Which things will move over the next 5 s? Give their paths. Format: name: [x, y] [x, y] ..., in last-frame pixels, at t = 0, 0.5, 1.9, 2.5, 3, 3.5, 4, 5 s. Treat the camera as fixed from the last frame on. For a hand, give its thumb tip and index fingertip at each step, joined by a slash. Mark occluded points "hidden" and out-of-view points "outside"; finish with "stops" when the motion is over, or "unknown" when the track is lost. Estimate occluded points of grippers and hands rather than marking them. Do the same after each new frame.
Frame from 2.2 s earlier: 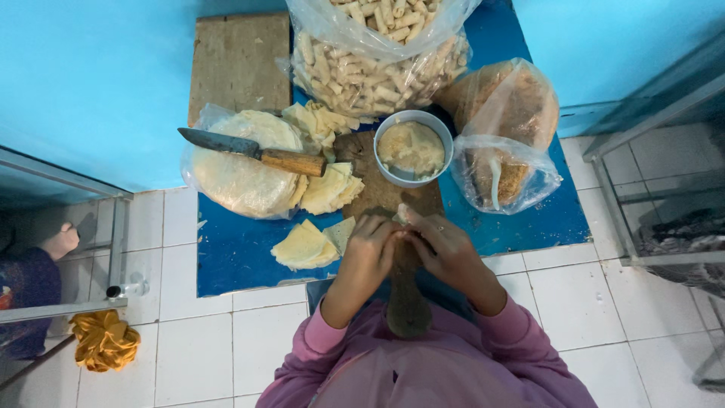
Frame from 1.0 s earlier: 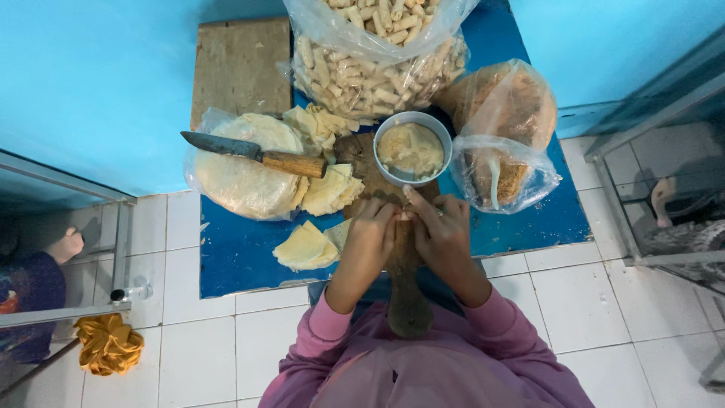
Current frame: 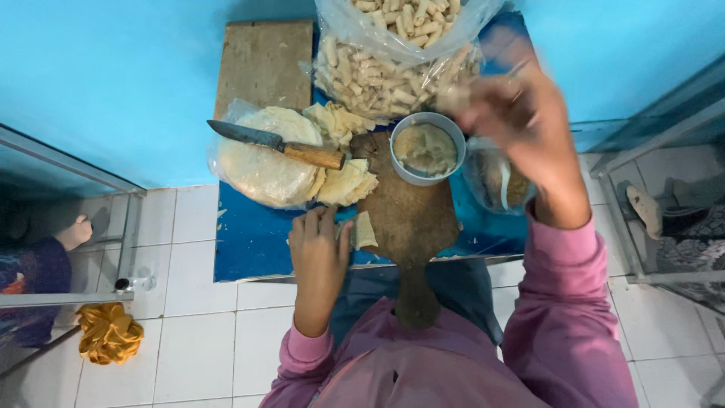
triangular pastry wrapper: [364, 230] [367, 229] [408, 223] [418, 225] stops
white plastic spoon: [504, 184] [504, 184] [504, 184] [530, 177] [540, 179] [563, 216] [441, 227] [437, 225]
left hand: [349, 224]/[336, 209] [356, 226]/[356, 217] [396, 234]/[390, 232] [396, 232]/[391, 214] [397, 235]/[392, 216] [396, 236]/[393, 214] [396, 232]/[395, 220] [408, 230]/[397, 219]
right hand: [472, 116]/[474, 79] [395, 233]/[391, 190] [417, 236]/[418, 219] [518, 189]/[524, 174] [539, 181]/[555, 180] [555, 212]/[577, 218] [468, 236]/[483, 233] [468, 232]/[482, 231]

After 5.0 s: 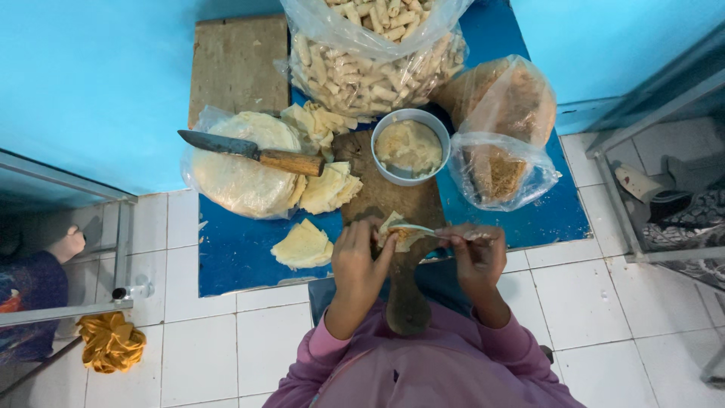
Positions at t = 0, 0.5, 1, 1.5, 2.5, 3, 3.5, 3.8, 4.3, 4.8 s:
white plastic spoon: [424, 229] [538, 197] [497, 180] stops
left hand: [393, 236]/[380, 226] [384, 243]/[379, 231] [389, 244]/[384, 234] [385, 245]/[385, 235] [387, 251]/[391, 241] [391, 251]/[391, 239] [387, 236]/[388, 231] [389, 242]/[391, 233] [389, 238]/[390, 231] [385, 231]/[390, 226]
right hand: [456, 235]/[470, 233] [552, 198]/[562, 206] [414, 247]/[428, 210] [408, 240]/[430, 205] [407, 254]/[404, 231] [406, 244]/[408, 209] [401, 236]/[400, 197] [405, 235]/[402, 219] [400, 240]/[400, 221] [409, 230]/[395, 205]

